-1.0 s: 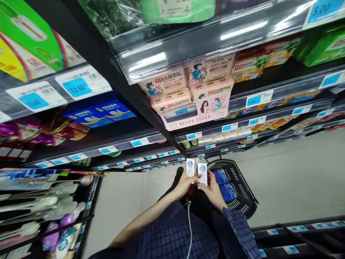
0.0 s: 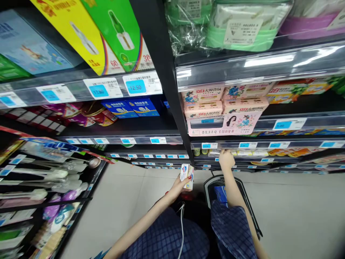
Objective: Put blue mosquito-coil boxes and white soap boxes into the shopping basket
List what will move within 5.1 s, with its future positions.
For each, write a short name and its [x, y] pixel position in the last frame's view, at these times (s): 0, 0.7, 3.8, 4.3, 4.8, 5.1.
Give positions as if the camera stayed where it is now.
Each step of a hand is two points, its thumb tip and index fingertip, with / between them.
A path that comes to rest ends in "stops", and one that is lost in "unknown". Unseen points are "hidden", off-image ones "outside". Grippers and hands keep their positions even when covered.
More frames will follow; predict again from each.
white and yellow soap box: [185, 172] [219, 173] hidden hidden hidden [207, 205]
left hand: [190, 178]/[190, 173] [218, 180]/[218, 173] unknown
right hand: [220, 152]/[220, 154] [212, 185]/[220, 173] unknown

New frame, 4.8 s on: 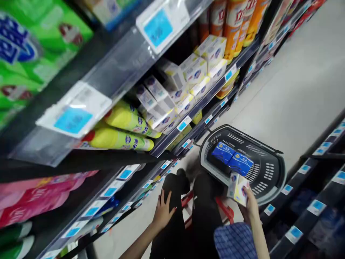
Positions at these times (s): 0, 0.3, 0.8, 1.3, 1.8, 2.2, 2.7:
white and yellow soap box: hidden [212, 201] outside outside outside outside outside

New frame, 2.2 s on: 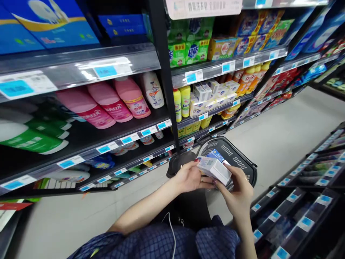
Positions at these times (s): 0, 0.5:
white and yellow soap box: [215, 170] [211, 179]
left hand: [199, 163]/[214, 168] [197, 167]/[211, 175]
right hand: [216, 179]/[222, 168] [215, 187]/[219, 175]

